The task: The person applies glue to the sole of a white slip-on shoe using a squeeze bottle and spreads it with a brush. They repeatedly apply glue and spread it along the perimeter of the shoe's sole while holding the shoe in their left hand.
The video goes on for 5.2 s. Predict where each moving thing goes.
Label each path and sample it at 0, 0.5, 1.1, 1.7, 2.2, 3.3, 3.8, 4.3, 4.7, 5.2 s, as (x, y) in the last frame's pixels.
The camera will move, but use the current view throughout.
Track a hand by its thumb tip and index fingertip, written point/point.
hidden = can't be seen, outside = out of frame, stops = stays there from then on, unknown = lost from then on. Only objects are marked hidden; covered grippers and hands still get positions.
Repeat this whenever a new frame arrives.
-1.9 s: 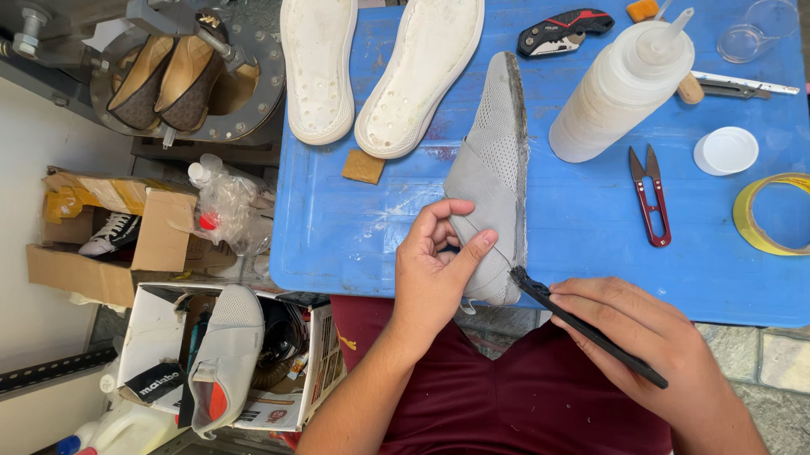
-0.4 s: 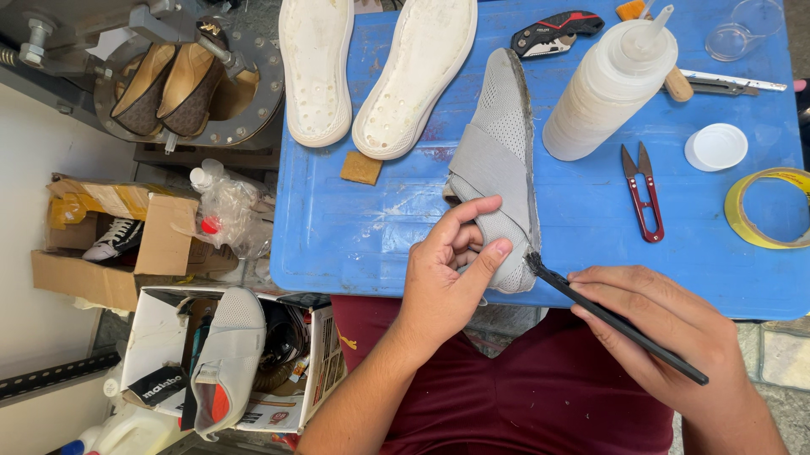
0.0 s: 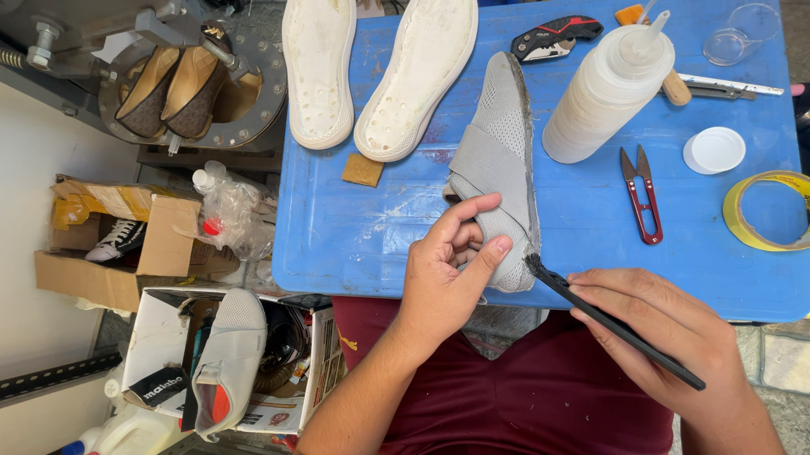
light grey slip-on shoe: (496, 172) (497, 171) (498, 167) (497, 165) (498, 163) (494, 162) (476, 167) (468, 184) stops
black long-handled brush: (615, 324) (614, 326) (615, 334) (613, 334) (608, 335) (589, 339) (609, 340) (599, 266) (597, 221) (589, 237)
left hand: (506, 243)/(497, 198) (506, 238)/(495, 191) (507, 232)/(494, 181) (507, 225)/(492, 175) (507, 220)/(492, 170) (502, 213)/(485, 163) (474, 221)/(475, 186) (464, 256)/(463, 237) (474, 258)/(472, 241) (475, 258)/(473, 241)
right hand: (576, 318)/(581, 287) (576, 320)/(578, 287) (577, 325)/(579, 290) (577, 325)/(581, 292) (575, 322)/(581, 292) (570, 314)/(574, 300) (574, 314)/(591, 300) (568, 263)/(574, 244) (569, 223)/(586, 209) (572, 233)/(575, 233)

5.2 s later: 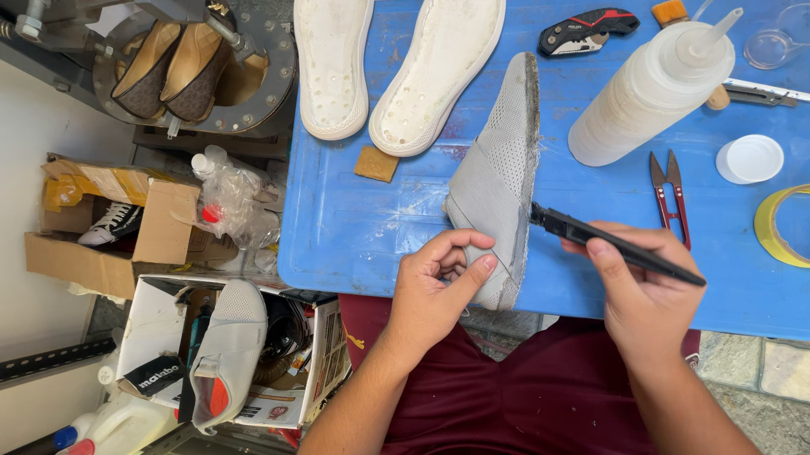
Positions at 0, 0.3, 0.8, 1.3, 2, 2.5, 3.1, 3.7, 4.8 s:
light grey slip-on shoe: (496, 183) (497, 182) (495, 183) (489, 163) (527, 190) (566, 204) (576, 213) (578, 209) (577, 192)
black long-handled brush: (616, 246) (627, 258) (673, 240) (624, 212) (695, 273) outside outside outside (772, 321)
white glue squeeze bottle: (649, 95) (649, 95) (649, 95) (649, 95) (768, 206) outside outside outside outside
left hand: (494, 263)/(491, 245) (494, 262)/(491, 244) (483, 297)/(487, 249) (490, 257)/(484, 199) (516, 287)/(521, 232) (562, 261)/(568, 190) (580, 263)/(585, 196) (577, 251)/(581, 182) (568, 226)/(568, 154)
right hand: (599, 242)/(601, 242) (605, 256)/(608, 253) (734, 243)/(677, 232) (726, 129)/(609, 138) outside/(731, 197) outside/(809, 253) outside outside outside/(766, 241)

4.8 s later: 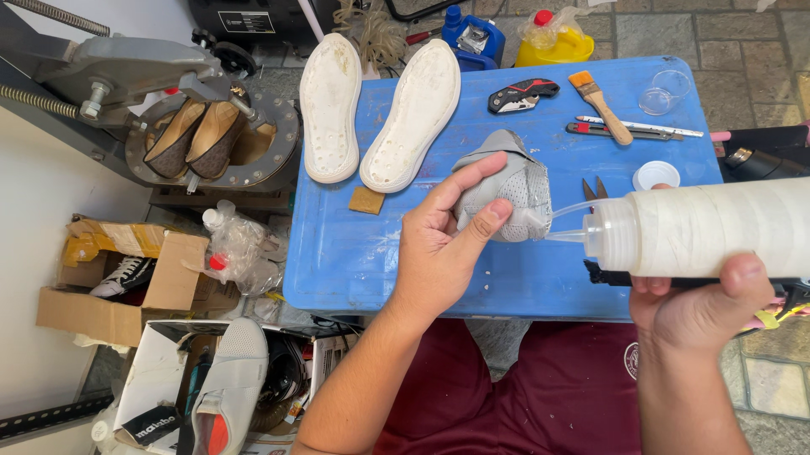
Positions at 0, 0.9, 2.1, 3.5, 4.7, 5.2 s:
light grey slip-on shoe: (510, 186) (493, 185) (511, 222) (517, 222) (515, 221) (511, 224)
black long-handled brush: (677, 281) (563, 232) (697, 251) (684, 274) (677, 269) (673, 268)
white glue squeeze bottle: (706, 230) (585, 172) (601, 170) stops
left hand: (506, 210)/(502, 160) (496, 198)/(473, 108) (511, 261)/(525, 171) (517, 253)/(544, 174) (529, 229)/(522, 147) (527, 222)/(517, 144)
right hand: (749, 262)/(666, 223) (613, 175)/(554, 168) (677, 255)/(701, 253) (655, 262)/(664, 256) (643, 257)/(659, 252) (642, 256)/(656, 247)

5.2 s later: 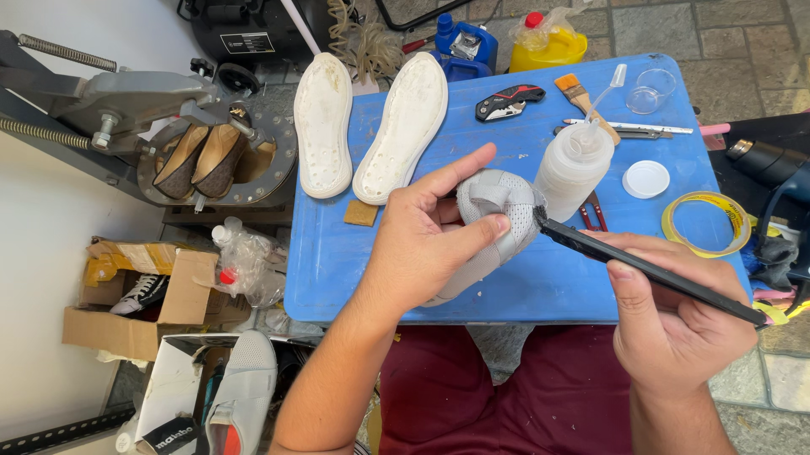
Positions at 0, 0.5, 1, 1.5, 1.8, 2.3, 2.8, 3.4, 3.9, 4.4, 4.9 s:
light grey slip-on shoe: (489, 230) (483, 236) (478, 243) (471, 252) (468, 255) (466, 257) (465, 257) (466, 257) (466, 255) (462, 252) (461, 248)
black long-handled brush: (648, 268) (636, 272) (626, 275) (619, 279) (615, 277) (605, 277) (593, 280) (590, 285) (584, 287) (575, 294) (581, 271)
left hand: (503, 227)/(491, 151) (501, 223)/(495, 151) (496, 213)/(497, 168) (488, 207)/(490, 157) (485, 206)/(489, 153) (476, 198)/(483, 153) (469, 192)/(478, 152) (467, 187)/(477, 153) (463, 184)/(476, 151) (456, 179)/(469, 149) (464, 195)/(465, 146)
right hand: (617, 257)/(631, 248) (604, 257)/(617, 248) (598, 262)/(605, 252) (589, 266)/(599, 256) (587, 265)/(598, 254) (578, 266)/(589, 256) (566, 270)/(578, 264) (564, 277)/(577, 271) (561, 282)/(572, 269) (553, 287)/(564, 275) (566, 270)/(580, 265)

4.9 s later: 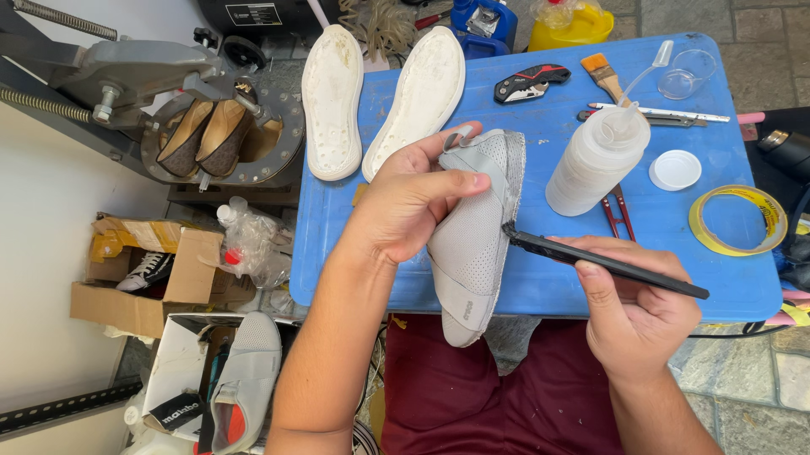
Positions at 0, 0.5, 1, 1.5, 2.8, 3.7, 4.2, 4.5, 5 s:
light grey slip-on shoe: (476, 236) (461, 248) (461, 255) (463, 255) (464, 249) (464, 222) (477, 229) (469, 223) (456, 233)
black long-handled brush: (604, 263) (591, 265) (595, 264) (590, 266) (583, 285) (585, 270) (563, 247) (588, 273) (577, 255)
left hand: (481, 180)/(483, 127) (487, 223)/(470, 116) (481, 198)/(475, 125) (482, 192)/(473, 125) (480, 182)/(471, 123) (467, 160)/(426, 92) (479, 256)/(485, 147) (463, 248)/(470, 181) (444, 225)/(422, 178)
right hand: (587, 262)/(602, 257) (575, 266)/(589, 253) (573, 264)/(590, 255) (572, 266)/(586, 255) (565, 289)/(575, 272) (547, 282)/(549, 288) (506, 291)/(551, 267) (568, 245)/(576, 265) (650, 190)/(542, 200)

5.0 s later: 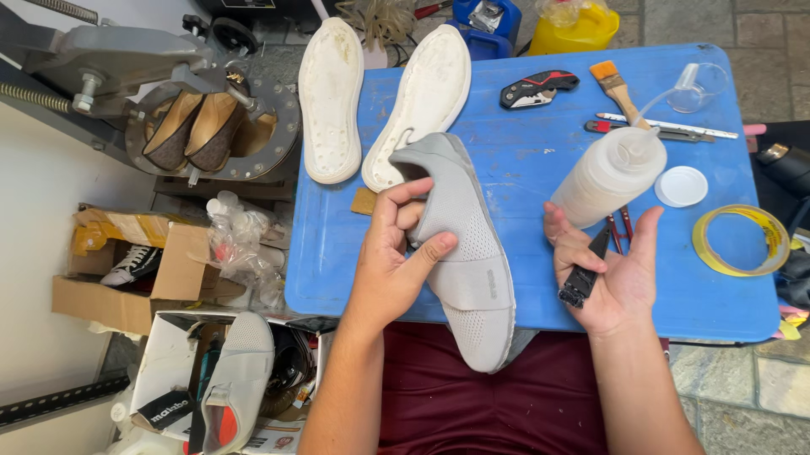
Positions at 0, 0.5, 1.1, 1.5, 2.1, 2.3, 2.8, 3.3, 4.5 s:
light grey slip-on shoe: (464, 246) (458, 248) (481, 243) (479, 242) (475, 236) (474, 236) (473, 231) (474, 228) (473, 214)
black long-handled brush: (586, 268) (606, 248) (669, 252) (668, 248) (667, 258) (667, 264) (668, 275) (672, 286) (726, 295)
white glue squeeze bottle: (607, 177) (611, 183) (665, 193) (656, 186) (653, 198) (652, 203) (655, 214) (655, 226) (664, 246)
left hand: (453, 238)/(430, 186) (439, 225)/(430, 168) (471, 234)/(458, 164) (468, 232)/(455, 162) (465, 226)/(451, 157) (466, 224)/(449, 155) (463, 221)/(447, 152) (464, 217)/(448, 148) (466, 198)/(443, 133)
right hand: (666, 205)/(552, 209) (673, 188)/(627, 180) (703, 223)/(669, 198) (693, 209)/(669, 196) (690, 226)/(670, 200) (690, 234)/(674, 204) (690, 245)/(679, 210) (691, 263)/(676, 225) (692, 278)/(666, 241)

